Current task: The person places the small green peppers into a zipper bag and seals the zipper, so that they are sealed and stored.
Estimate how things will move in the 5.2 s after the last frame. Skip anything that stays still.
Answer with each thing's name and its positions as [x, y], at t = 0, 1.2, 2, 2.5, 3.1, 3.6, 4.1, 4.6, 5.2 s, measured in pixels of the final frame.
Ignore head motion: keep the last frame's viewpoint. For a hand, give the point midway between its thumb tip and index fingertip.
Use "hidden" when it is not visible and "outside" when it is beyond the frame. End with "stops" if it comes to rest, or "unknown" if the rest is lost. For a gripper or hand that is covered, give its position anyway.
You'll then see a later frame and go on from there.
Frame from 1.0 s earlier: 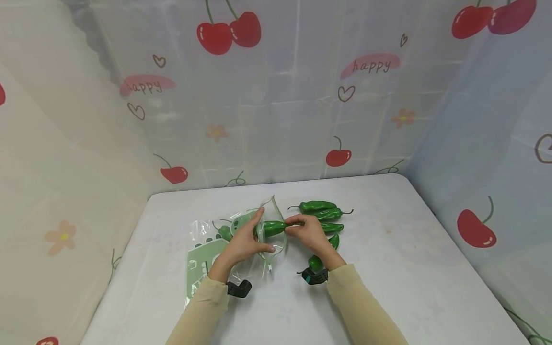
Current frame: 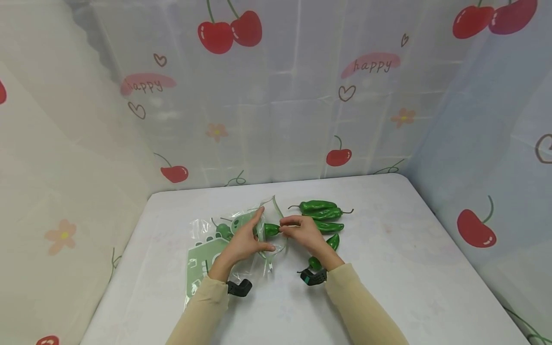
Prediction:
small green pepper: [316, 262] [316, 262] [316, 262] [321, 254] stops
right hand: [282, 226] [302, 232] [313, 236] [320, 239] [322, 245] [323, 248] [324, 253] stops

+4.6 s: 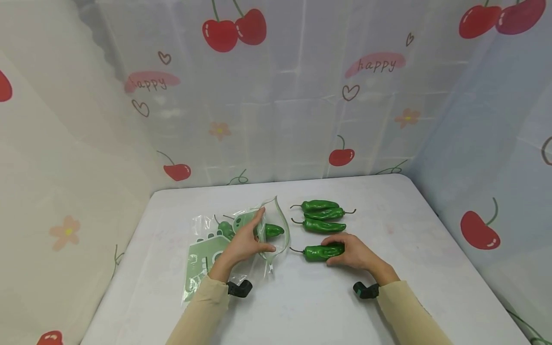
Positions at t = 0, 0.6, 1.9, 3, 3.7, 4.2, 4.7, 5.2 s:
small green pepper: [323, 252] [325, 251] [314, 237] [305, 232] [298, 231] [294, 229] [290, 229] [286, 229]
right hand: [326, 255] [327, 254] [317, 241] [307, 235] [300, 233] [297, 232] [293, 232] [289, 232]

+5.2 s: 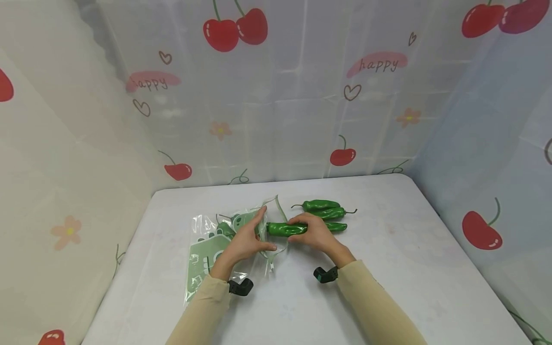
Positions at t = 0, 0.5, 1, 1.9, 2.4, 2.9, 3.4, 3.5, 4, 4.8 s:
small green pepper: [287, 229] [286, 231] [285, 231] [278, 231] [275, 233] [274, 233] [272, 233] stops

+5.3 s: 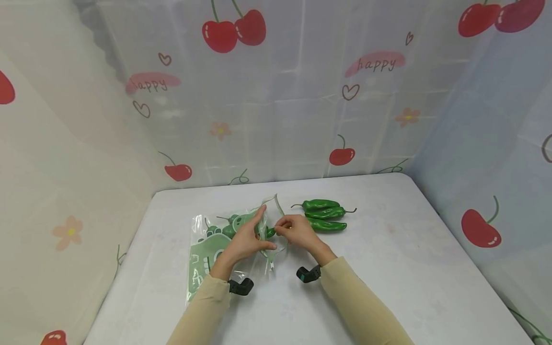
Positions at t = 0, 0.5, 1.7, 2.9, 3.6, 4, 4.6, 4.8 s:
right hand: [277, 229] [278, 229] [292, 230] [317, 223] [326, 221] [327, 223] [329, 228] [329, 229]

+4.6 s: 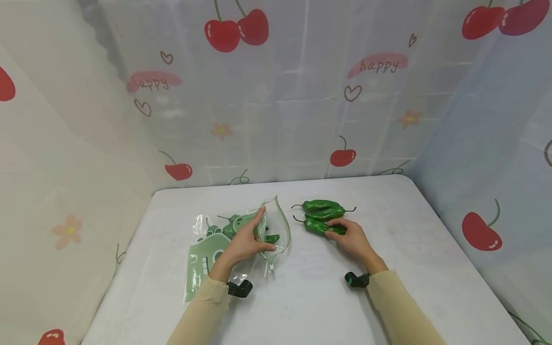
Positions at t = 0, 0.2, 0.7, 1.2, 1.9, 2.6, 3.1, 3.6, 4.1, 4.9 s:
small green pepper: [324, 228] [324, 228] [323, 230] [324, 232] [325, 232] [321, 226] [311, 225] [303, 224] [300, 225] [297, 225]
right hand: [329, 229] [329, 230] [329, 232] [330, 234] [330, 234] [326, 230] [317, 228] [308, 226] [306, 227] [302, 227]

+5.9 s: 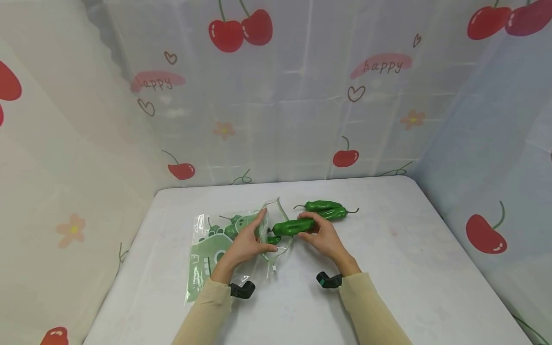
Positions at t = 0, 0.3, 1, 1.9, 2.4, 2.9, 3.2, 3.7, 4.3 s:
small green pepper: [294, 227] [292, 227] [289, 227] [282, 228] [278, 229] [275, 229] stops
right hand: [301, 225] [301, 226] [300, 226] [299, 224] [299, 225] [296, 227] [294, 225] [292, 226] [288, 227]

